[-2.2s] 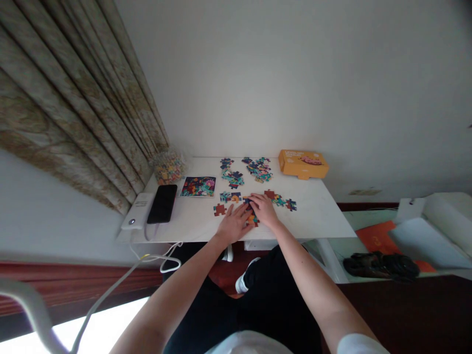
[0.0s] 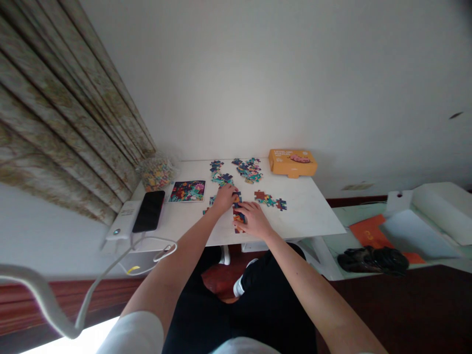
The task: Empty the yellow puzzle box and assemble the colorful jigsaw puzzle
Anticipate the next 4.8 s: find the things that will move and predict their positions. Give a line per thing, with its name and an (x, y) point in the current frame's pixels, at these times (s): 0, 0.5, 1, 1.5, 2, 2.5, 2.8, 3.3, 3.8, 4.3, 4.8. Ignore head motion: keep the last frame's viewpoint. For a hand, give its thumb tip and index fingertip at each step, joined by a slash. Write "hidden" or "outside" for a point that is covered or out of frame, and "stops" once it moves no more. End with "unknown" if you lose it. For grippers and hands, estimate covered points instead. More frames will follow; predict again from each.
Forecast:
red-brown puzzle piece: (260, 195) (260, 195) (261, 196) (248, 199) (239, 212) (237, 214) (236, 214) (234, 213) (227, 218) (231, 222) (231, 224)
left hand: (235, 195)/(238, 193) (239, 223)/(240, 210) (242, 227)/(242, 215) (234, 218)/(232, 205) (237, 224)/(235, 206) (234, 222)/(235, 209) (234, 222)/(234, 211) (232, 220)/(233, 212) (224, 224)/(228, 217) (227, 230)/(233, 225) (227, 231)/(233, 228)
right hand: (234, 222)/(234, 212) (237, 216)/(235, 208) (258, 201)/(259, 188) (246, 206)/(245, 193) (237, 220)/(236, 204) (233, 221)/(234, 206) (233, 222)/(233, 207) (240, 214)/(238, 204) (243, 215)/(239, 210) stops

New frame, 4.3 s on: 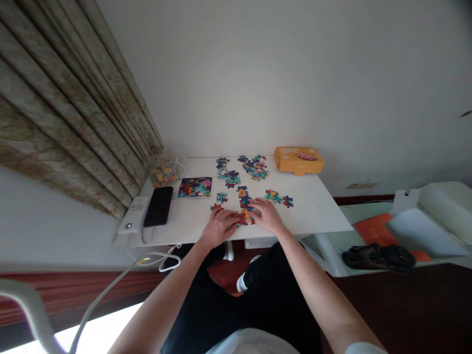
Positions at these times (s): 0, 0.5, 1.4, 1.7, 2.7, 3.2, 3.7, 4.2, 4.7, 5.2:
red-brown puzzle piece: (216, 207) (216, 207) (216, 209) (232, 209) (239, 209) stops
yellow and green puzzle piece: (271, 194) (271, 194) (271, 194) (271, 194) (271, 194) (271, 194) (271, 194) (271, 194) (259, 192) (246, 202)
left hand: (234, 225)/(240, 221) (234, 226)/(240, 223) (214, 215)/(215, 207) (230, 214)/(232, 210) (234, 215)/(240, 212) (235, 218)/(239, 212) (242, 228)/(246, 214) (242, 226)/(245, 216) (236, 214)/(238, 205) (238, 205)/(238, 196)
right hand: (249, 212)/(245, 206) (249, 212)/(245, 207) (256, 204)/(253, 205) (249, 210)/(248, 205) (246, 216)/(244, 207) (246, 216)/(244, 207) (247, 214)/(245, 207) (272, 200)/(271, 189) (260, 198)/(260, 188) (249, 208)/(249, 200)

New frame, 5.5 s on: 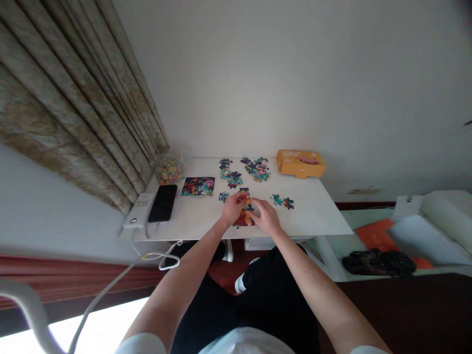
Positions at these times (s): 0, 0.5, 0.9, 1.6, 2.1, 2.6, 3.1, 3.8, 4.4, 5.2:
orange and blue joined puzzle section: (249, 217) (246, 207) (250, 206) stops
yellow and green puzzle piece: (248, 206) (232, 211) (231, 210) (215, 215) stops
blue leaf-patterned puzzle piece: (223, 197) (223, 197) (223, 197) (223, 197) (224, 196) (230, 197) (241, 217) (240, 221) stops
left hand: (244, 200)/(247, 197) (230, 206)/(231, 203) (228, 207)/(229, 205) (211, 212)/(212, 209) (221, 201)/(226, 191) (227, 196)/(226, 197) (234, 216)/(236, 214) (240, 229)/(241, 214) (241, 229)/(243, 220) (239, 227)/(244, 223)
right hand: (248, 211)/(247, 202) (243, 208)/(241, 202) (248, 209)/(246, 203) (250, 211)/(248, 206) (248, 213)/(247, 203) (250, 207)/(249, 202) (246, 221)/(246, 211) (243, 230)/(243, 217) (243, 229)/(244, 218) (248, 220)/(245, 215)

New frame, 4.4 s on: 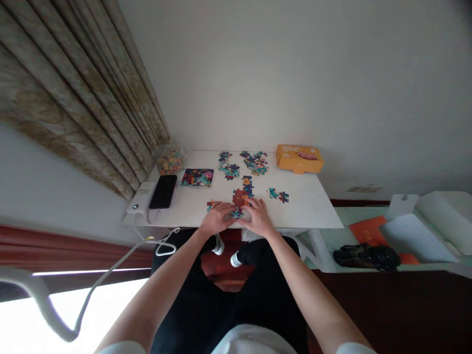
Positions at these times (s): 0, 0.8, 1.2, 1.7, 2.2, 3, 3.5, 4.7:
yellow and green puzzle piece: (211, 206) (211, 206) (211, 206) (213, 206) (212, 206) (247, 207) (247, 210) (246, 212)
left hand: (235, 219)/(238, 211) (234, 217)/(239, 214) (229, 217)/(234, 213) (215, 209)/(214, 195) (212, 210)/(214, 197) (244, 213)/(246, 201) (240, 217)/(243, 205) (240, 220)/(249, 213)
right hand: (237, 219)/(240, 209) (243, 211)/(240, 206) (248, 206)/(242, 202) (251, 203)/(246, 200) (253, 203)/(248, 200) (249, 207)/(248, 204) (249, 209)/(247, 206) (250, 212)/(246, 208)

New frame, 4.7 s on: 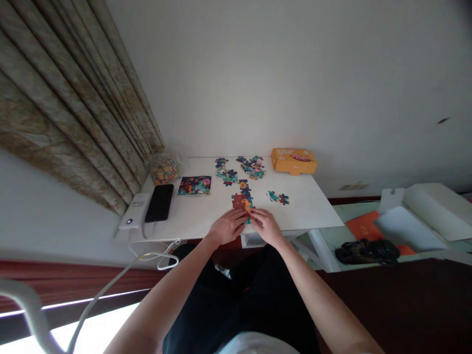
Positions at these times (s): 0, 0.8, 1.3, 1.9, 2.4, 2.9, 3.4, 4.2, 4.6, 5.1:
navy and brown puzzle piece: (283, 199) (282, 197) (286, 200) (262, 201) (238, 210) (232, 192) stops
left hand: (243, 227)/(251, 219) (241, 225)/(248, 220) (241, 213)/(243, 207) (241, 211)/(241, 201) (232, 206)/(235, 206) (226, 194)/(228, 192) (229, 192)/(229, 192) (239, 202)/(241, 196) (240, 206)/(242, 197) (237, 214)/(238, 202)
right hand: (253, 218)/(248, 213) (273, 201)/(276, 190) (284, 205)/(283, 194) (263, 202)/(267, 192) (241, 203)/(239, 200) (245, 207)/(242, 202) (246, 207)/(242, 202) (246, 207)/(243, 201) (248, 204)/(245, 199) (272, 199)/(275, 194)

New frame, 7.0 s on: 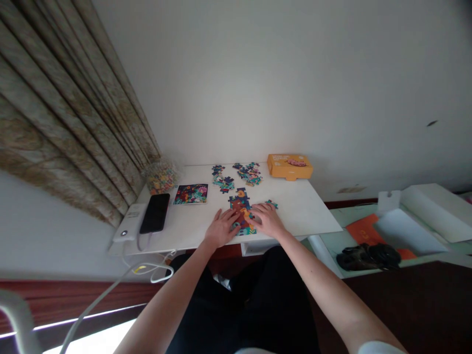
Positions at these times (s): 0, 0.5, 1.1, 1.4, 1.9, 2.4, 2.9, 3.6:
purple and pink puzzle piece: hidden hidden hidden hidden hidden hidden (229, 161) (215, 205)
left hand: (239, 226)/(241, 215) (229, 207)/(232, 202) (226, 185)/(226, 182) (219, 180)/(218, 179) (224, 169)/(217, 165) (222, 168)/(220, 164) (231, 163)/(230, 158) (214, 204)/(213, 199)
right hand: (250, 218)/(249, 212) (272, 200)/(272, 198) (268, 201)/(268, 197) (270, 200)/(265, 198) (268, 200)/(267, 198) stops

